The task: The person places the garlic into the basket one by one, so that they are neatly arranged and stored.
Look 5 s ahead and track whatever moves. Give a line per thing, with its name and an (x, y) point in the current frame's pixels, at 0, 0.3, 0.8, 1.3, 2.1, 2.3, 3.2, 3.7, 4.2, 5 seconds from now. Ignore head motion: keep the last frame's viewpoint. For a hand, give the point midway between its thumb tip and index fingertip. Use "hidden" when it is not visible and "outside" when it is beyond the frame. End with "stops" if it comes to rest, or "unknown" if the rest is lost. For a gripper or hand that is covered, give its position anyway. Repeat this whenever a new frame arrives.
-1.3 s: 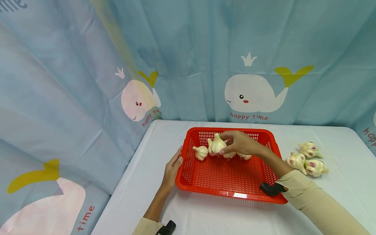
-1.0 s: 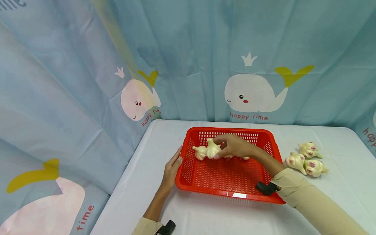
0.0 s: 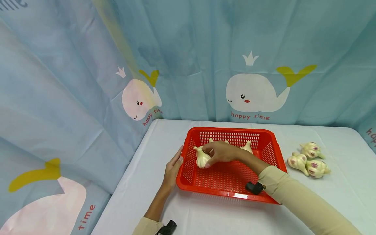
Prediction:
right hand: (199, 161) (198, 163) (198, 167) (197, 166) (195, 162) (195, 160) (208, 145) (226, 141) (252, 142) (294, 150)

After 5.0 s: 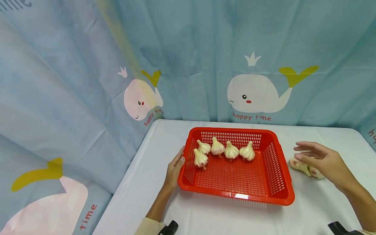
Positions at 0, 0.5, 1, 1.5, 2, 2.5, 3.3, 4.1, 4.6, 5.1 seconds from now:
white garlic bulb: (316, 172) (316, 172) (316, 172) (319, 169) (319, 170) (322, 171) (324, 164) (308, 150) (296, 141) (283, 130)
right hand: (296, 151) (315, 156) (324, 160) (321, 164) (322, 165) (325, 169) (322, 161) (307, 150) (297, 142) (286, 132)

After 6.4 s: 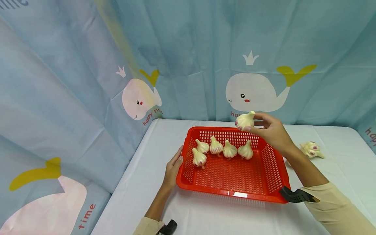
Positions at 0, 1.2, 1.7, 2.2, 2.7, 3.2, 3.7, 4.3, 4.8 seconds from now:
white garlic bulb: (245, 121) (227, 137) (221, 147) (217, 153) (214, 157) (214, 161) (215, 163) (214, 168) (214, 168)
right hand: (245, 121) (225, 138) (220, 146) (216, 152) (212, 156) (215, 163) (216, 165) (213, 160) (216, 153)

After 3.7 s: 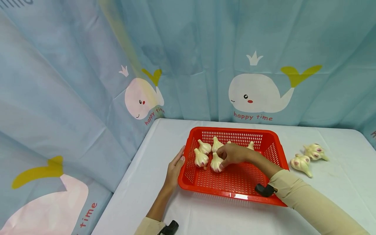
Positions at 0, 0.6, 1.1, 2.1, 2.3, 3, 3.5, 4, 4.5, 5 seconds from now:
right hand: (218, 166) (215, 161) (219, 153) (243, 145) (250, 145) (274, 149) (287, 152) (298, 157) (302, 156) (299, 158)

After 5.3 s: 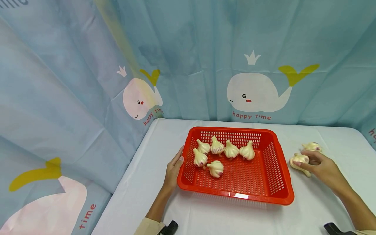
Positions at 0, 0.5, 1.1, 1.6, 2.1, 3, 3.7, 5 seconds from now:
white garlic bulb: (300, 162) (302, 163) (305, 160) (306, 155) (304, 152) (294, 141) (280, 130) (251, 126)
right hand: (298, 159) (302, 157) (301, 155) (305, 153) (302, 151) (296, 140) (284, 130) (253, 124)

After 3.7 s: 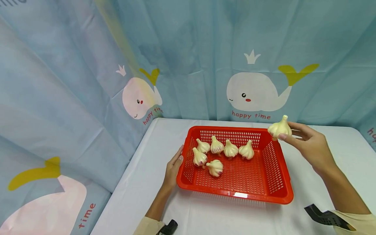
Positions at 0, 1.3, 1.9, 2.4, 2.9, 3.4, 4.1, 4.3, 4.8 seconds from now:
white garlic bulb: (280, 130) (251, 125) (244, 130) (238, 137) (234, 144) (232, 151) (231, 160) (232, 162) (233, 164)
right hand: (284, 129) (253, 124) (243, 129) (236, 137) (233, 144) (231, 151) (230, 161) (230, 162) (230, 165)

